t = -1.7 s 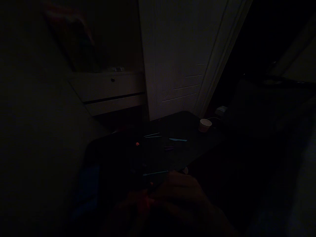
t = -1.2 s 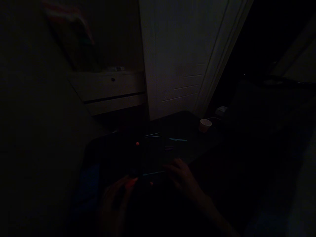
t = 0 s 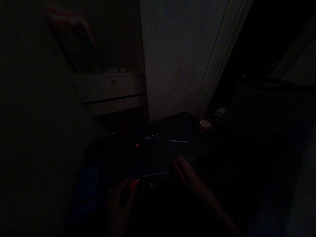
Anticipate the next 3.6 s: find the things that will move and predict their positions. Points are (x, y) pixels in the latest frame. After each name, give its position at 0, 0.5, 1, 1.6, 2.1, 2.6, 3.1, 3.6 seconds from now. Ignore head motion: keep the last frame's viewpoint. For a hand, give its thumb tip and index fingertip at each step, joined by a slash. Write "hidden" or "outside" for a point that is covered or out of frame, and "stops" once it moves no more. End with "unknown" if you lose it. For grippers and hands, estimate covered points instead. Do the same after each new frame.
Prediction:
right hand: (174, 163)/(172, 166) (180, 159)/(180, 160) (152, 186)/(146, 188) (153, 184)/(149, 186) (141, 150)/(141, 150) (132, 146)/(132, 142) (132, 151)/(132, 146) (132, 151)/(132, 146)

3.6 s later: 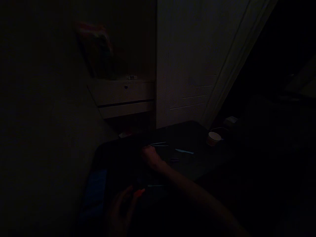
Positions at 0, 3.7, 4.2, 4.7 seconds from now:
orange clay figure: (139, 193) (157, 183) (159, 186) (154, 205)
right hand: (138, 158)/(139, 153) (163, 185)/(159, 182) (165, 190)/(159, 181) (158, 206)/(154, 201)

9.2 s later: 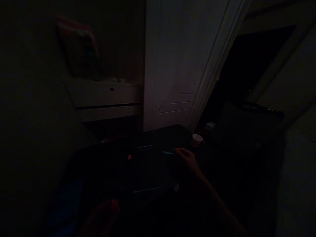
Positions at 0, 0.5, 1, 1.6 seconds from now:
orange clay figure: hidden (116, 211) (120, 216) (123, 217)
right hand: (175, 148)/(174, 150) (144, 197)/(144, 191) (131, 214)/(132, 206) (132, 213)/(132, 207)

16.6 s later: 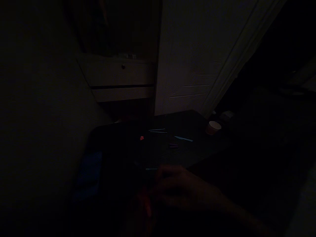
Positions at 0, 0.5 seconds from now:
orange clay figure: (146, 203) (149, 211)
right hand: (155, 205)/(145, 200) (156, 217)/(144, 206)

